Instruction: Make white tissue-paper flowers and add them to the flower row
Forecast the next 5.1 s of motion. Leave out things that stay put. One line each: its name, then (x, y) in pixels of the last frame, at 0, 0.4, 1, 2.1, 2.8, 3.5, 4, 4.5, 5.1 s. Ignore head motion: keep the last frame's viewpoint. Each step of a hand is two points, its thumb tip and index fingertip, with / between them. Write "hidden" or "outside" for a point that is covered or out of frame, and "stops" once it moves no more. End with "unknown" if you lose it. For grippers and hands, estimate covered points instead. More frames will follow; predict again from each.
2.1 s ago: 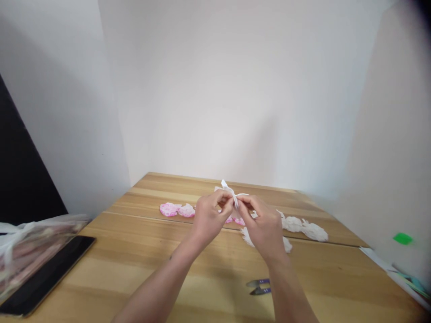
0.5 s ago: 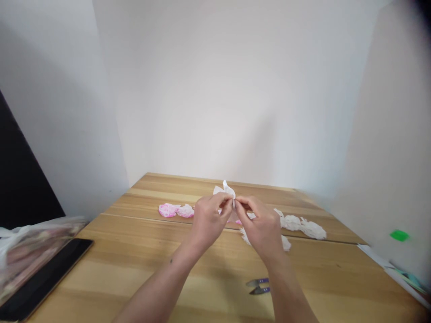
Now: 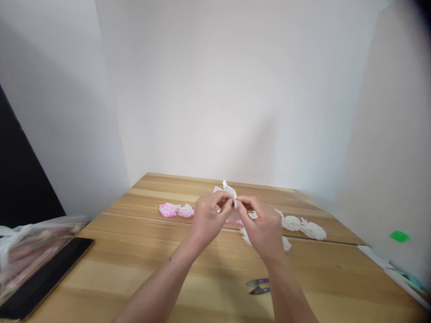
left hand: (230, 201)/(236, 201) (227, 197)/(231, 199) (229, 197)/(232, 199) (231, 186)/(229, 188) (228, 186)/(225, 188) (227, 186)/(225, 189) (232, 191)/(228, 181) (228, 187)/(221, 176) (220, 184)/(221, 181)
right hand: (239, 203)/(234, 202) (245, 199)/(242, 201) (248, 196)/(241, 190) (238, 188)/(236, 181) (237, 189)/(233, 192) (249, 186)/(239, 188) (240, 192)/(236, 193) (235, 195)/(232, 186) (243, 193)/(239, 189)

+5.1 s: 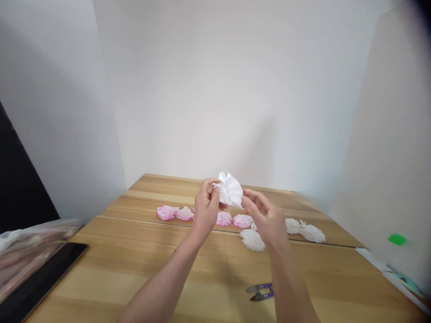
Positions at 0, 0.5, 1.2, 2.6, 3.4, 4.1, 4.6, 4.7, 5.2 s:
white tissue-paper flower: (229, 190) (232, 188) (234, 189) (233, 192) (230, 193) (231, 194) (234, 200) stops
left hand: (220, 188)/(221, 185) (235, 199)/(234, 200) (235, 198)/(236, 202) (232, 197)/(231, 201) (224, 187)/(222, 194) (231, 191)/(222, 183) (229, 196)/(230, 187) (227, 194)/(230, 187) (222, 189)/(224, 183)

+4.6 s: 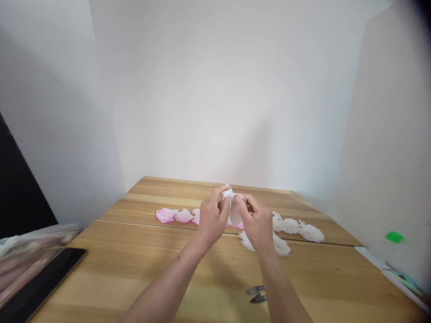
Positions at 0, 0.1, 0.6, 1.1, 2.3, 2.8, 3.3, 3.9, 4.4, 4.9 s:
white tissue-paper flower: (232, 202) (233, 205) (232, 204) (228, 196) (228, 191) (226, 190) (226, 190) (228, 193) stops
left hand: (227, 198)/(228, 189) (225, 196)/(228, 189) (220, 191)/(222, 185) (219, 192)/(213, 177) (217, 195)/(228, 193) (215, 193)/(225, 192) (216, 195)/(226, 197) (228, 195)/(227, 200) (226, 195)/(226, 201) (233, 198)/(229, 205)
right hand: (238, 197)/(234, 199) (241, 195)/(237, 201) (245, 194)/(238, 199) (237, 198)/(234, 202) (244, 197)/(239, 190) (241, 199)/(234, 197) (238, 203)/(234, 204) (236, 201)/(233, 204) (245, 196)/(240, 194) (237, 201)/(232, 202)

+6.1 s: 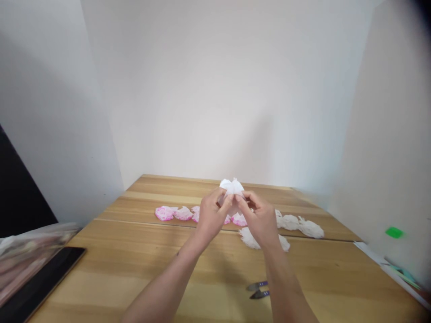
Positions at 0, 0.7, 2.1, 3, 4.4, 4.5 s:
white tissue-paper flower: (232, 189) (234, 193) (233, 200) (229, 196) (232, 196) (233, 197)
left hand: (231, 196)/(230, 203) (232, 200)/(231, 208) (224, 195)/(218, 213) (219, 189)/(213, 206) (226, 194)/(224, 187) (223, 193)/(218, 179)
right hand: (238, 197)/(235, 199) (244, 195)/(241, 196) (245, 193)/(241, 200) (238, 197)/(237, 202) (243, 196)/(238, 208) (244, 195)/(236, 204)

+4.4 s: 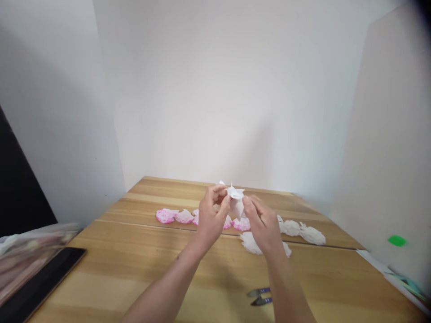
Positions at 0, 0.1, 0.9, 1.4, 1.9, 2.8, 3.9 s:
left hand: (228, 196)/(226, 190) (225, 196)/(220, 182) (232, 198)/(227, 185) (234, 199)/(233, 200) (233, 200)/(233, 203) (234, 198)/(232, 202) (241, 204)/(236, 205)
right hand: (245, 199)/(240, 210) (246, 198)/(237, 207) (244, 200)/(238, 198) (243, 201)/(236, 199) (243, 201)/(240, 190) (243, 202)/(241, 188) (245, 202)/(241, 196)

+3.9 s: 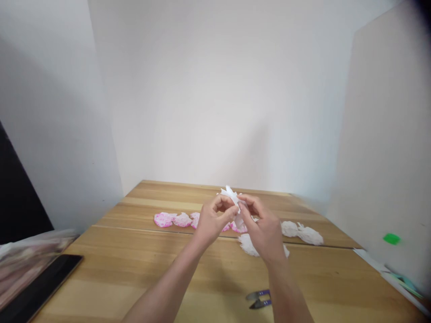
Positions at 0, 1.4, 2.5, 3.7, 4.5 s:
left hand: (237, 207)/(233, 208) (230, 200)/(233, 213) (230, 201)/(231, 210) stops

